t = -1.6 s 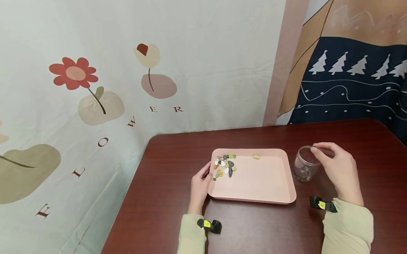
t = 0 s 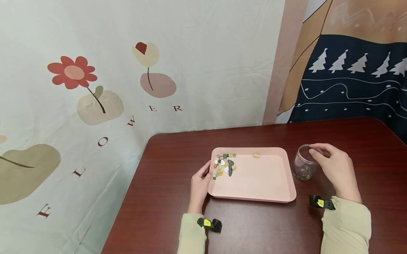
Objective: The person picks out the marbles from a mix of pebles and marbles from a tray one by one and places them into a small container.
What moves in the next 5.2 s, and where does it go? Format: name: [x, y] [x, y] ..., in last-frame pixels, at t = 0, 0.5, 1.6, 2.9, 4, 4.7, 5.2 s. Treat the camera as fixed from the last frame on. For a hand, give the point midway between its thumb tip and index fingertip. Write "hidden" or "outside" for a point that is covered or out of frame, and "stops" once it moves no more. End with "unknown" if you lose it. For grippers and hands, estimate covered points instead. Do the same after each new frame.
right hand: [308, 147] [309, 148] [314, 142] [308, 138] [290, 140] [270, 145] [260, 150]

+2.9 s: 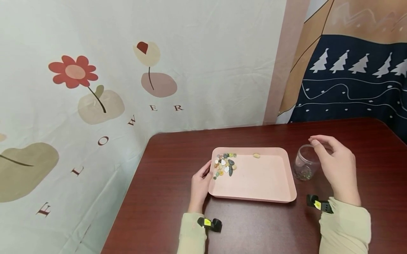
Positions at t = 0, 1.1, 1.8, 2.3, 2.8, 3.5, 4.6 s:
right hand: [309, 139] [291, 141] [271, 145] [261, 150] [258, 150] [245, 150] [231, 157]

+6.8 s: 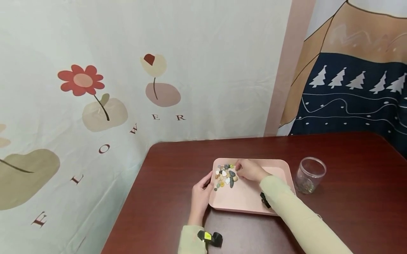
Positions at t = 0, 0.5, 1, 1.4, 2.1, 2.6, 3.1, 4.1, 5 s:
small glass marble: [235, 167] [236, 167] [239, 168] [241, 166] [243, 167] [246, 168] [250, 168] [256, 166] [270, 160]
right hand: [232, 172] [232, 172] [234, 171] [235, 169] [238, 168] [241, 169] [244, 170] [251, 167] [265, 161]

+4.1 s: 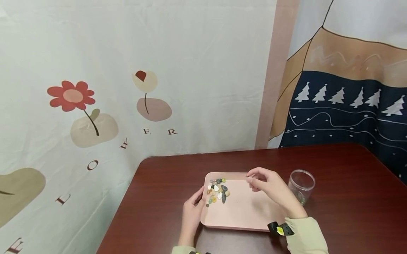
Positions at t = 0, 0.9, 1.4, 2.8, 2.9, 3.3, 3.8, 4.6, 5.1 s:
small glass marble: [247, 177] [260, 171] [268, 167] [282, 164] [283, 164] [290, 162] [294, 162] [300, 161] [300, 162]
right hand: [242, 178] [256, 172] [264, 168] [278, 164] [279, 164] [286, 162] [290, 162] [296, 161] [297, 161]

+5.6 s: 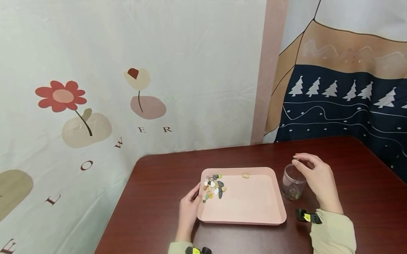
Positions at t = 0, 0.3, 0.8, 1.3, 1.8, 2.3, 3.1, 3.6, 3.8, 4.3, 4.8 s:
right hand: [290, 157] [291, 159] [290, 161] [288, 163] [286, 164] [285, 165] [285, 166] [285, 166] [285, 166] [288, 163] [293, 155]

